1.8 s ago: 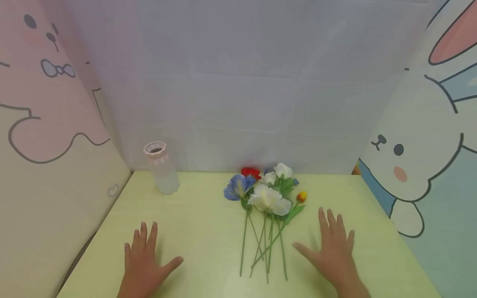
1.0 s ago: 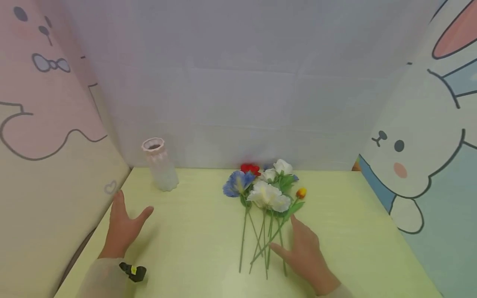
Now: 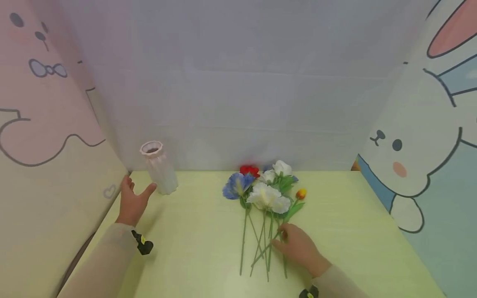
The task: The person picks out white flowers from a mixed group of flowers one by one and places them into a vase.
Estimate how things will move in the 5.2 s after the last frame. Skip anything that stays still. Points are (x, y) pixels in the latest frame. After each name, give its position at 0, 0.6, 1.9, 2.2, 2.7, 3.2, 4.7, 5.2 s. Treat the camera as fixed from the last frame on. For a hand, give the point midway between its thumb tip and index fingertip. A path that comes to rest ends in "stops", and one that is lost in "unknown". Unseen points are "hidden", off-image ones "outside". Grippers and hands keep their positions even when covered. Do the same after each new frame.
pale pink ribbed vase: (160, 168) (160, 168) (160, 167) (161, 168) (166, 172) (174, 179) (199, 199) (199, 199)
left hand: (138, 178) (142, 175) (158, 162) (159, 163) (164, 168) (172, 175) (197, 197) (198, 196)
right hand: (273, 238) (272, 238) (270, 228) (271, 228) (272, 226) (271, 221) (261, 213) (264, 214)

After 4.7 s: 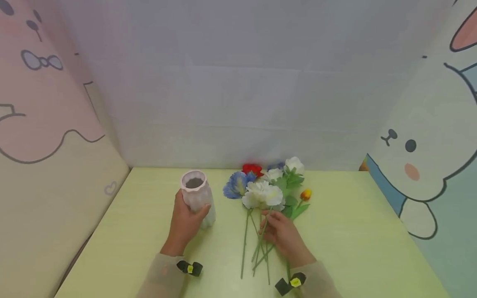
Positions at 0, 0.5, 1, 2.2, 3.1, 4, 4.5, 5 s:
white rose with leafy stem: (288, 180) (289, 182) (284, 177) (279, 167) (282, 141) (285, 130) (282, 129) (274, 131)
right hand: (263, 215) (266, 216) (260, 214) (260, 203) (253, 168) (250, 146) (246, 144) (236, 149)

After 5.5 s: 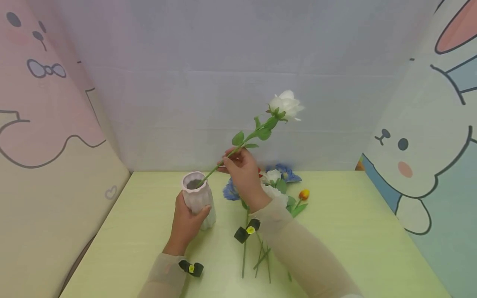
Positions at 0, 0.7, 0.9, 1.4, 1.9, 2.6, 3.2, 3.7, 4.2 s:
white rose with leafy stem: (256, 134) (243, 142) (237, 142) (224, 147) (220, 142) (203, 161) stops
right hand: (223, 156) (211, 166) (207, 169) (203, 174) (205, 169) (203, 176) (222, 177) (250, 185) (266, 200)

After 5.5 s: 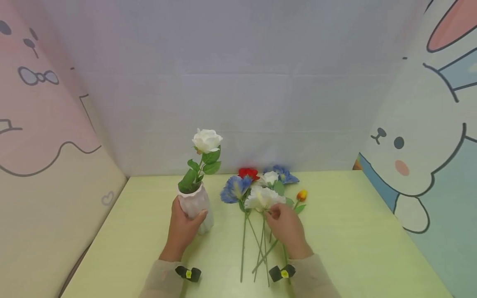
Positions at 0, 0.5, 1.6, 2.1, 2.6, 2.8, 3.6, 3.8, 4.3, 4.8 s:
white iris with thin stem: (262, 204) (262, 205) (263, 206) (261, 203) (259, 196) (261, 194) (264, 187) (266, 186) (266, 179) (271, 171)
right hand: (267, 213) (262, 221) (261, 217) (260, 213) (254, 211) (253, 211) (247, 199) (247, 194) (244, 185) (244, 180)

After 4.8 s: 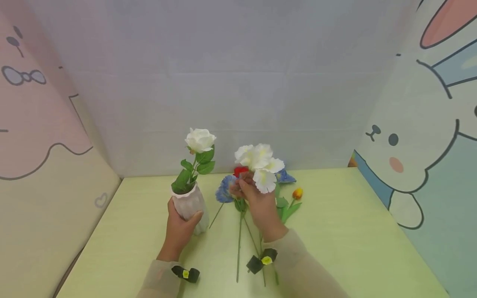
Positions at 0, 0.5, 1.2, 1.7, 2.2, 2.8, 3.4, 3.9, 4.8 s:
white iris with thin stem: (253, 173) (255, 161) (257, 156) (261, 150) (261, 151) (263, 150) (251, 159) (237, 164) (223, 170)
right hand: (238, 179) (236, 167) (235, 159) (238, 153) (239, 152) (239, 153) (228, 161) (217, 169) (205, 176)

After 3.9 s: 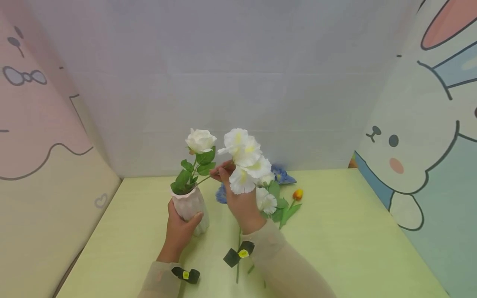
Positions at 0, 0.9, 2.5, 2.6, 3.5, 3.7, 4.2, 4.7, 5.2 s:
white iris with thin stem: (238, 165) (224, 170) hidden (203, 182) stops
right hand: (217, 169) (205, 176) unknown

